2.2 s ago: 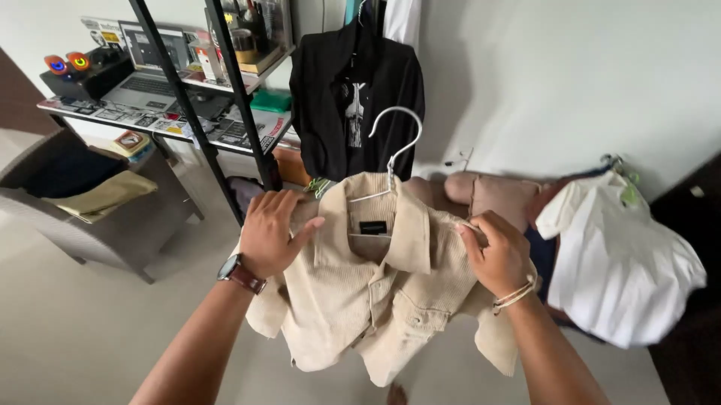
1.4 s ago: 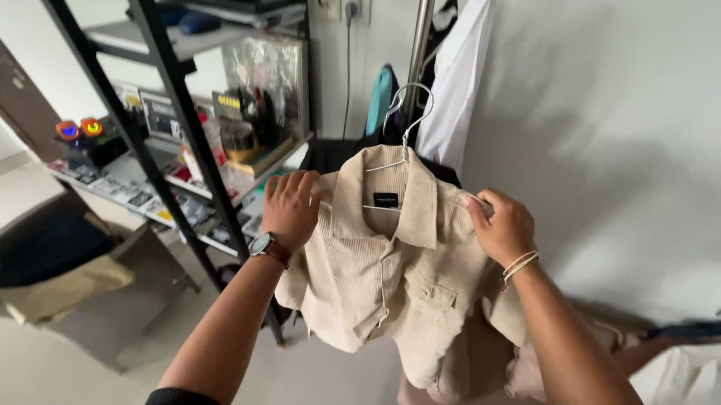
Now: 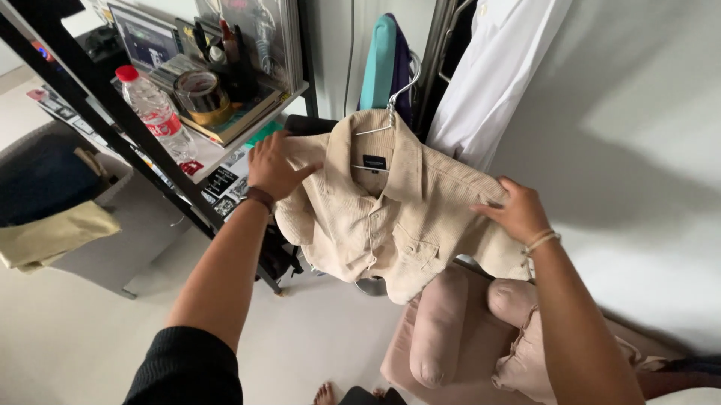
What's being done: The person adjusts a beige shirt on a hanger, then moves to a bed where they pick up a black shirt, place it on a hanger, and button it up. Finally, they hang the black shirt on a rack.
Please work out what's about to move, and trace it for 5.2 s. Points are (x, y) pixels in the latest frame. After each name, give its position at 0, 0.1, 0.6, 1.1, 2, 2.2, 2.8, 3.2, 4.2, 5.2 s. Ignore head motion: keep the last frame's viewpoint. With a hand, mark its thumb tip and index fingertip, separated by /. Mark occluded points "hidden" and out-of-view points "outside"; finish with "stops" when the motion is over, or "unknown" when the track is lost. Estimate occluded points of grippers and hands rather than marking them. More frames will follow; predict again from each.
left hand: (315, 171)/(289, 136) (304, 194)/(278, 160) (261, 181)/(256, 171) (276, 183)/(267, 163) (362, 148)/(363, 141) (360, 156)/(358, 146) (318, 210)/(279, 185) (283, 199)/(276, 199) (270, 192)/(257, 194) (365, 280)/(369, 270)
right hand: (472, 213)/(489, 194) (481, 226)/(495, 216) (480, 231)/(487, 220) (459, 204)/(471, 174) (442, 168)/(452, 165) (440, 174)/(450, 170) (424, 251)/(434, 241) (410, 249)/(411, 251) (499, 225)/(527, 215) (370, 266)/(371, 269)

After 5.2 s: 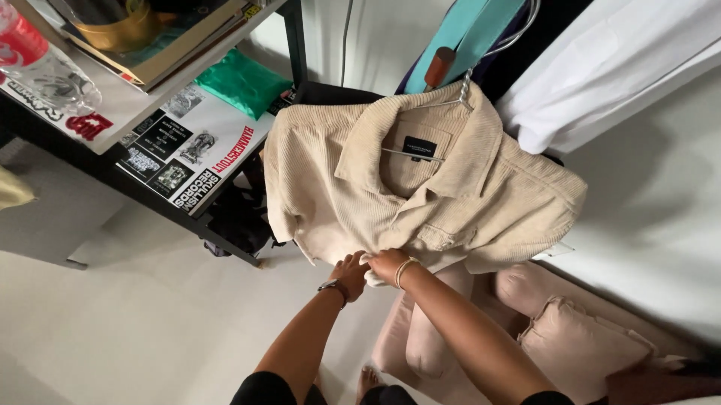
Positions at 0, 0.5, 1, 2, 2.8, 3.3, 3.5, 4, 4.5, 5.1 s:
beige corduroy shirt on a white wire hanger: (406, 197) (403, 199) (410, 212) (404, 216) (411, 220) (408, 226) (408, 226) (408, 226) hidden hidden
left hand: (365, 282)/(370, 268) (319, 254)/(307, 245) (300, 170)/(287, 113) (366, 129)/(371, 116) (379, 133)/(369, 113) outside/(240, 402) outside outside outside outside
right hand: (375, 271)/(375, 273) (397, 268)/(400, 264) (534, 229)/(576, 200) (511, 168)/(514, 162) (524, 178)/(514, 172) (469, 267)/(464, 262) (321, 360)/(327, 354) unknown

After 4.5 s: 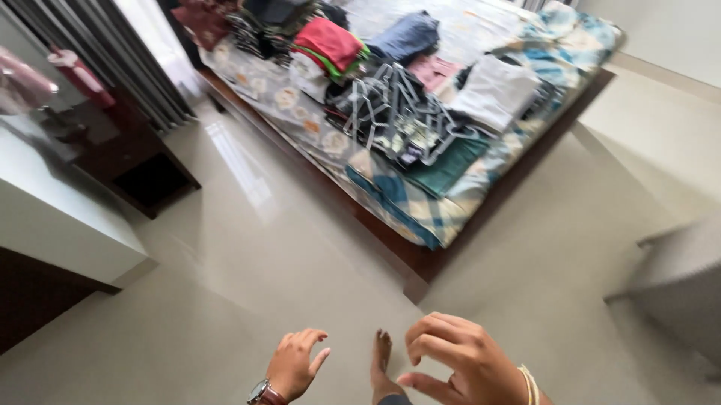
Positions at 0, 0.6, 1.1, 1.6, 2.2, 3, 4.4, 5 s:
black button-up shirt: (276, 7) (276, 7) (276, 7) (276, 7) outside outside (362, 65) (368, 83)
left hand: (328, 349)/(326, 339) (270, 223)/(267, 220) (249, 117)/(250, 116) (282, 49)/(283, 49) (306, 23)/(301, 9) outside (359, 64)/(364, 66) (357, 90)/(366, 80)
right hand: (398, 378)/(421, 366) (308, 148)/(316, 145) (285, 105)/(290, 102) (298, 53)/(304, 53) (299, 34)/(304, 35) outside/(328, 1) (374, 69)/(381, 62) (379, 92)/(385, 94)

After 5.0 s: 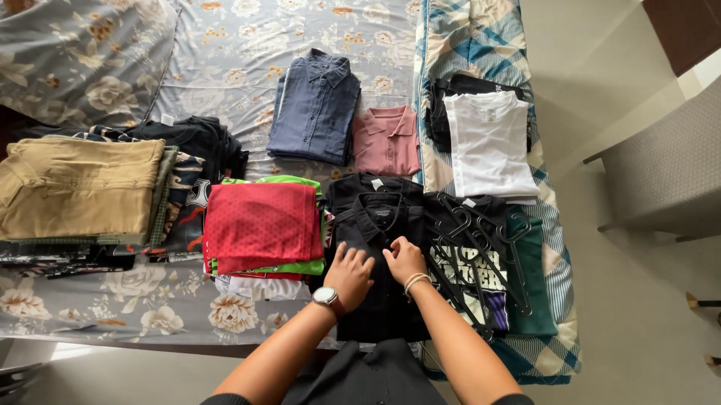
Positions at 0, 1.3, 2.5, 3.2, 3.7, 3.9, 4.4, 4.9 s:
black button-up shirt: (377, 264) (380, 261) (388, 251) (371, 237) (380, 283) (372, 290) (360, 294) (367, 287)
left hand: (371, 284)/(371, 262) (399, 255)/(398, 254) (407, 252)/(407, 229) (404, 234)/(400, 232) (413, 238)/(405, 239) (397, 249)/(388, 256) (365, 264)/(360, 267) (385, 280)/(383, 271)
right hand: (384, 251)/(393, 248) (400, 257)/(405, 251) (434, 220)/(433, 220) (403, 227)/(411, 220) (422, 234)/(423, 231) (403, 245)/(404, 244) (409, 248)/(407, 246) (407, 245)/(412, 246)

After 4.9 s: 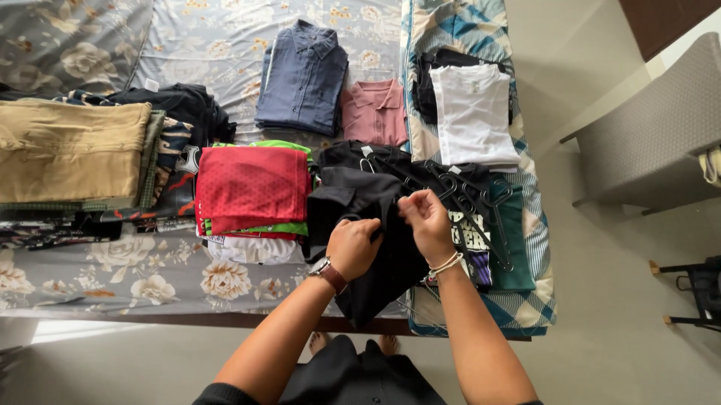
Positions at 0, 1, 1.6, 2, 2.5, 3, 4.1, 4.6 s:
black button-up shirt: (366, 240) (384, 243) (373, 241) (373, 242) (379, 240) (370, 238) (376, 235) (370, 237)
left hand: (381, 238)/(379, 230) (376, 238)/(373, 232) (395, 235)/(391, 235) (395, 236)/(392, 236) (390, 244)/(390, 231) (404, 247)/(399, 240) (371, 240)/(368, 243) (401, 251)/(400, 249)
right hand: (403, 200)/(407, 202) (428, 210)/(424, 210) (399, 232)/(401, 230) (405, 230)/(406, 229) (426, 216)/(421, 216) (403, 238)/(406, 237) (436, 223)/(432, 222) (402, 249)/(406, 244)

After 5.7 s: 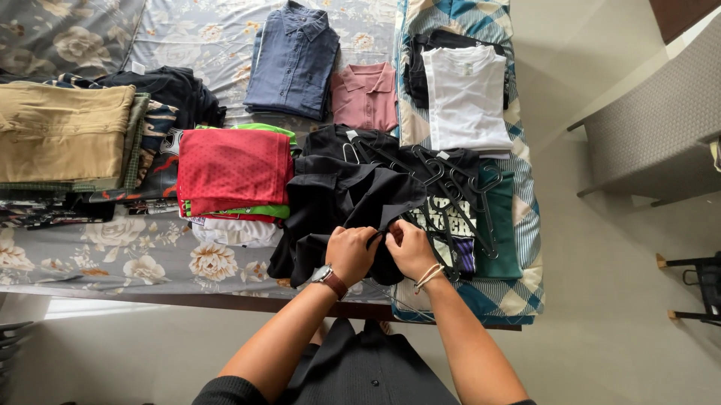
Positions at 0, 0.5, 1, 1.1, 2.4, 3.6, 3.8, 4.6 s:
black button-up shirt: (349, 222) (351, 221) (356, 221) (361, 220) (381, 255) (394, 248) (389, 244) (379, 241)
black plastic hanger: (477, 206) (477, 206) (477, 206) (477, 206) (477, 206) (492, 182) (516, 184) (420, 207)
left hand: (379, 239)/(377, 236) (377, 237)/(379, 228) (368, 227)/(371, 224) (343, 215)/(346, 214) (362, 223)/(377, 205) (344, 188)/(332, 194) (348, 180)/(340, 183) (352, 139)/(337, 151)
right hand: (387, 235)/(388, 233) (384, 237)/(382, 235) (405, 226)/(406, 223) (430, 220)/(431, 217) (391, 218)/(379, 206) (517, 220)/(518, 223) (555, 229)/(555, 232) (473, 259)/(472, 259)

